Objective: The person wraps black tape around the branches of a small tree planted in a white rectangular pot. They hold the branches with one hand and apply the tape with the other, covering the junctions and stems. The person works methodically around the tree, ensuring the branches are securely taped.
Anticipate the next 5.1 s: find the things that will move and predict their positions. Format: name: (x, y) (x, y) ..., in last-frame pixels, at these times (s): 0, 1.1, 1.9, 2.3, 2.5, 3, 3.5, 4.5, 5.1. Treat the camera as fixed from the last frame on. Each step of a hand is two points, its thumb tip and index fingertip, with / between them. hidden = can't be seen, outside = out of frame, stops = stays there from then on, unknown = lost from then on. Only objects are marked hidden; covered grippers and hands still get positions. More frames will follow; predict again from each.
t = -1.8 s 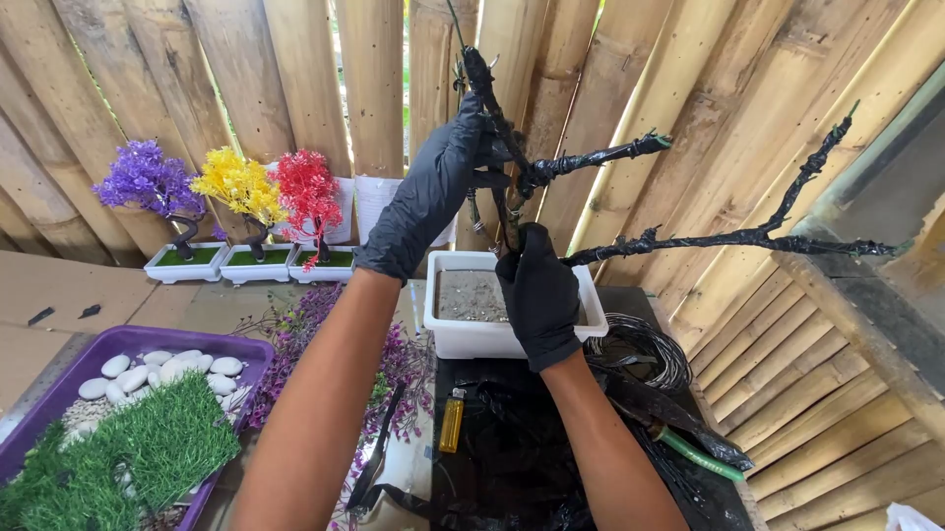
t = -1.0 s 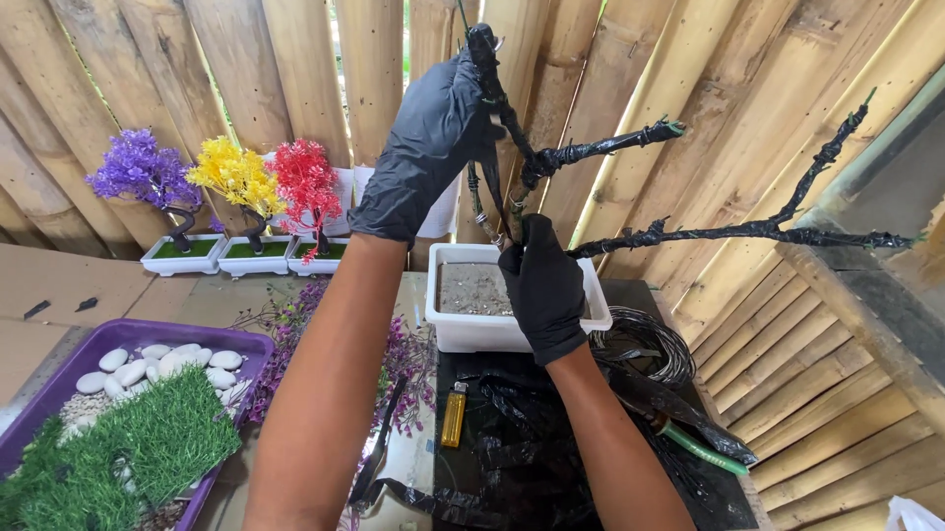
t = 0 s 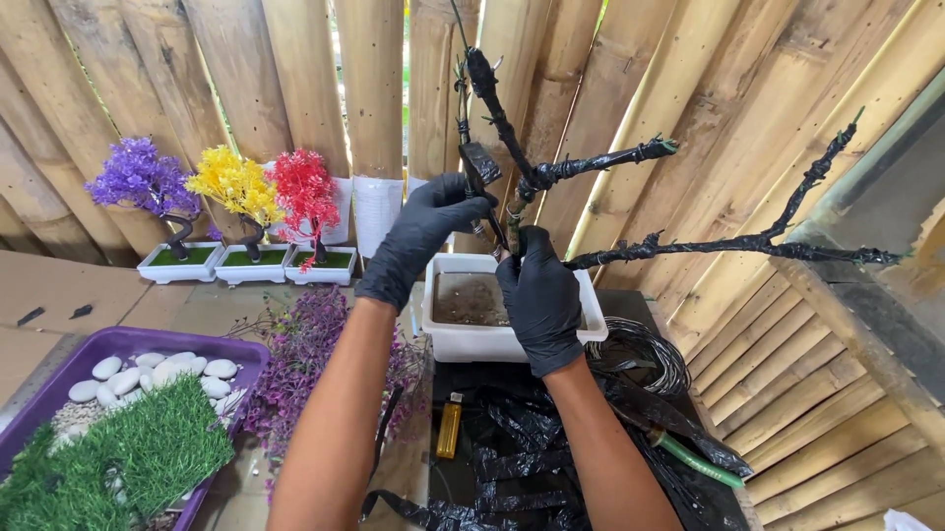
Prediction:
black plastic tape strip: (480, 170) (475, 210) (468, 191) (463, 183) (464, 197) (462, 189) (438, 212) (461, 205) (500, 204)
left hand: (493, 205)/(487, 182) (473, 209)/(480, 203) (473, 203)/(472, 206) (478, 198)/(474, 199) (484, 198)/(482, 200) (478, 209)/(478, 197) (416, 196)/(446, 231) (486, 215)/(485, 209) (532, 205)/(527, 199)

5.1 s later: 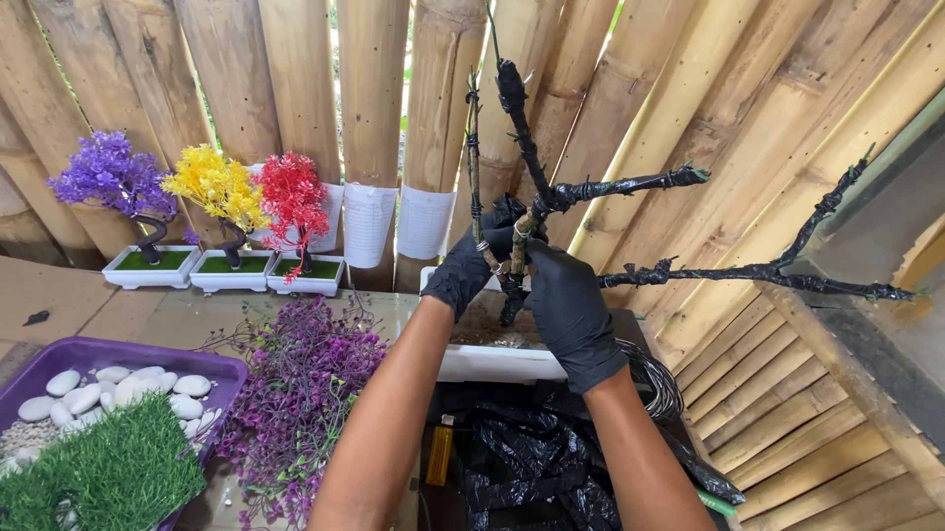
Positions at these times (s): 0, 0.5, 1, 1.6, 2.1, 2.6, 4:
black plastic tape strip: (505, 215) (527, 227) (519, 268) (492, 281) (511, 287) (510, 300) (481, 282)
left hand: (538, 218)/(533, 211) (544, 258)/(550, 231) (515, 234)/(519, 216) (426, 241)/(419, 238) (515, 304)/(510, 290) (520, 288)/(507, 278) (493, 276)/(490, 272)
right hand: (513, 276)/(524, 251) (518, 278)/(527, 250) (520, 270)/(539, 268) (520, 283)/(530, 290) (518, 300)/(529, 303) (508, 324)/(519, 329) (508, 264)/(521, 263)

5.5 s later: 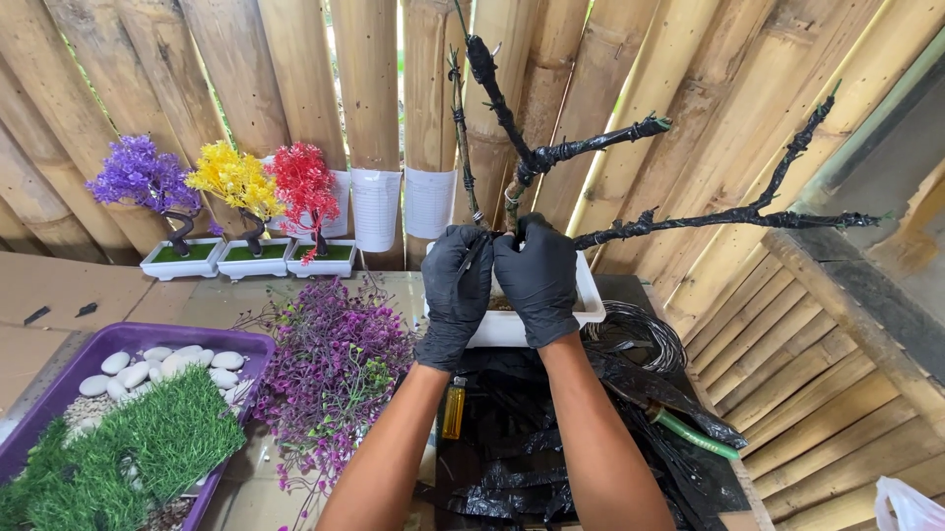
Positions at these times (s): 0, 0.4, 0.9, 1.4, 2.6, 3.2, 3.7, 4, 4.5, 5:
black plastic tape strip: (475, 254) (481, 262) (484, 275) (484, 280) (482, 271) (483, 268) (487, 265) stops
left hand: (492, 236)/(488, 235) (491, 233)/(493, 238) (488, 239)/(490, 232) (488, 243)/(490, 230) (484, 234)/(482, 229) (484, 230)/(483, 224) (487, 230)/(490, 226) (489, 230)/(492, 226) (480, 224)/(485, 226) (475, 219)/(482, 230)

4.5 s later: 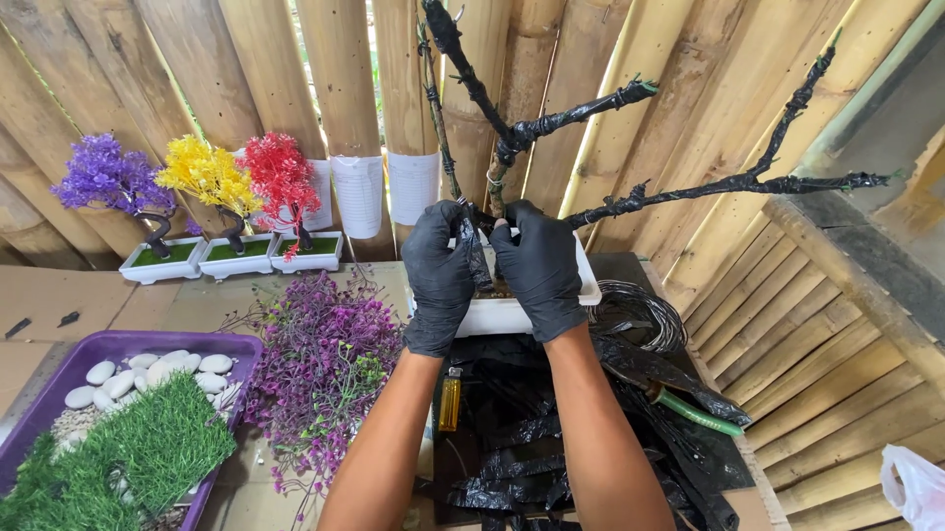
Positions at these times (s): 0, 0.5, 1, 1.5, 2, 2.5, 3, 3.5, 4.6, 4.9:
black plastic tape strip: (474, 251) (470, 248) (468, 245) (468, 242) (448, 234) (453, 207) (466, 206) (471, 184) (440, 154) (446, 171)
left hand: (463, 211)/(468, 213) (458, 206)/(465, 217) (456, 206)/(463, 216) (456, 210)/(462, 213) (457, 203)/(461, 218) (449, 192)/(447, 198) (464, 205)/(468, 170) (480, 176)/(477, 194) (452, 182)/(449, 170) (463, 193)/(434, 153)
right hand: (502, 220)/(506, 221) (498, 222)/(502, 219) (494, 224)/(502, 214) (498, 218)/(502, 217) (491, 212)/(501, 221) (493, 207)/(507, 218) (483, 212)/(506, 194) (490, 213)/(507, 212) (490, 209)/(507, 195) (490, 210)/(512, 195)

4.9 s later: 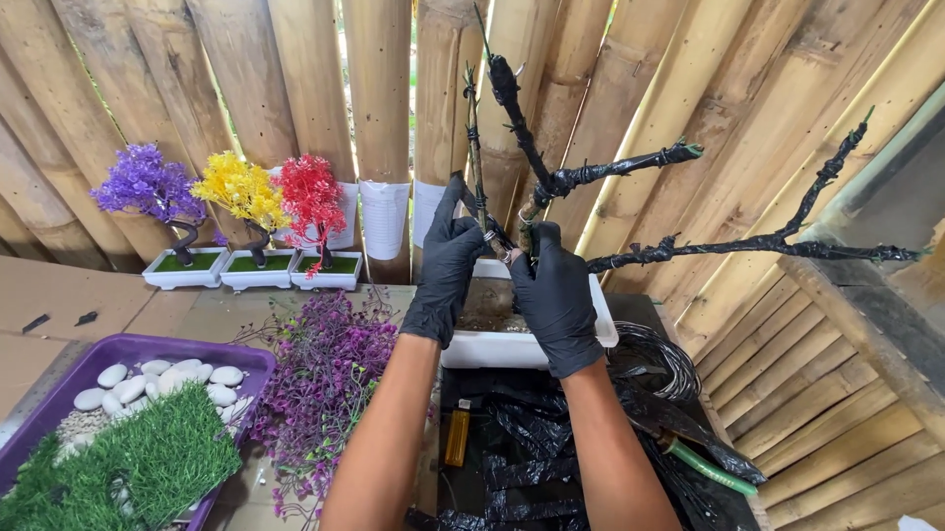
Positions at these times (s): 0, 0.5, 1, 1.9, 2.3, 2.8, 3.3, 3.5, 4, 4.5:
black plastic tape strip: (472, 204) (492, 213) (495, 198) (524, 223) (524, 254) (518, 265) (531, 279) (534, 289) (531, 295) (513, 295)
left hand: (488, 226)/(463, 186) (510, 218)/(495, 191) (517, 232)/(517, 203) (534, 206)/(537, 184) (500, 219)/(505, 200) (496, 269)/(500, 249) (534, 273)/(518, 272) (539, 283)/(522, 283) (538, 288)/(519, 261) (511, 268)/(508, 278)
right hand: (515, 246)/(537, 233) (551, 257)/(542, 239) (535, 248)/(525, 235) (524, 247)/(541, 232) (523, 263)/(548, 237) (524, 267)/(547, 263) (525, 283)/(558, 294) (529, 298)/(557, 312) (534, 311)/(564, 333) (578, 282)/(585, 294)

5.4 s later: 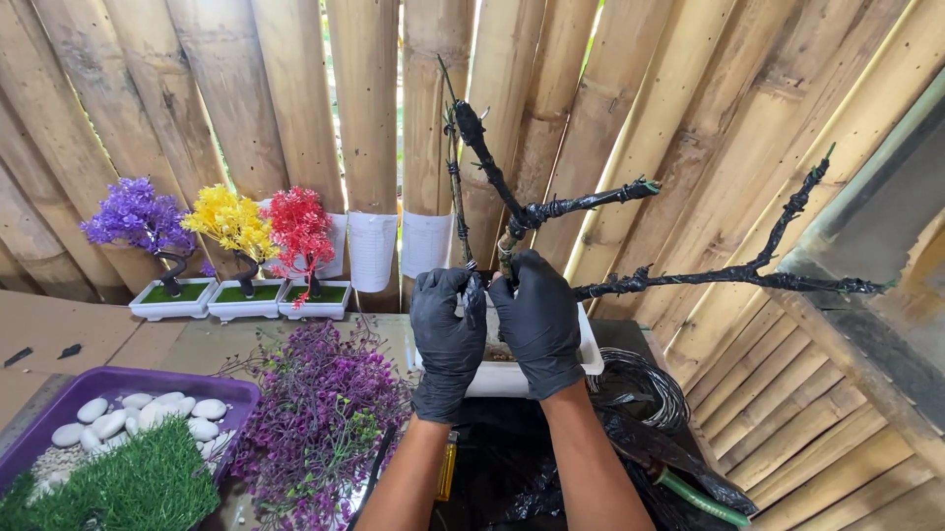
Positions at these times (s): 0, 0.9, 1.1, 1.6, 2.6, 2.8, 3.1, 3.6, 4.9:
black plastic tape strip: (474, 296) (463, 258) (474, 257) (487, 260) (487, 247) (484, 237) (486, 227) (498, 236) (507, 276)
left hand: (473, 278)/(476, 283) (496, 265)/(493, 263) (494, 256)/(490, 255) (497, 256)/(499, 261) (509, 243)/(509, 250) (505, 249)/(505, 264) (509, 252)/(509, 263) (508, 249)/(507, 264) (513, 281)/(498, 263)
right hand: (495, 272)/(510, 272) (497, 270)/(519, 254) (495, 271)/(513, 249) (498, 274)/(519, 240) (511, 259)/(514, 248) (515, 243)/(518, 224) (486, 246)/(508, 239) (487, 249)/(514, 230) (511, 290)/(527, 251)

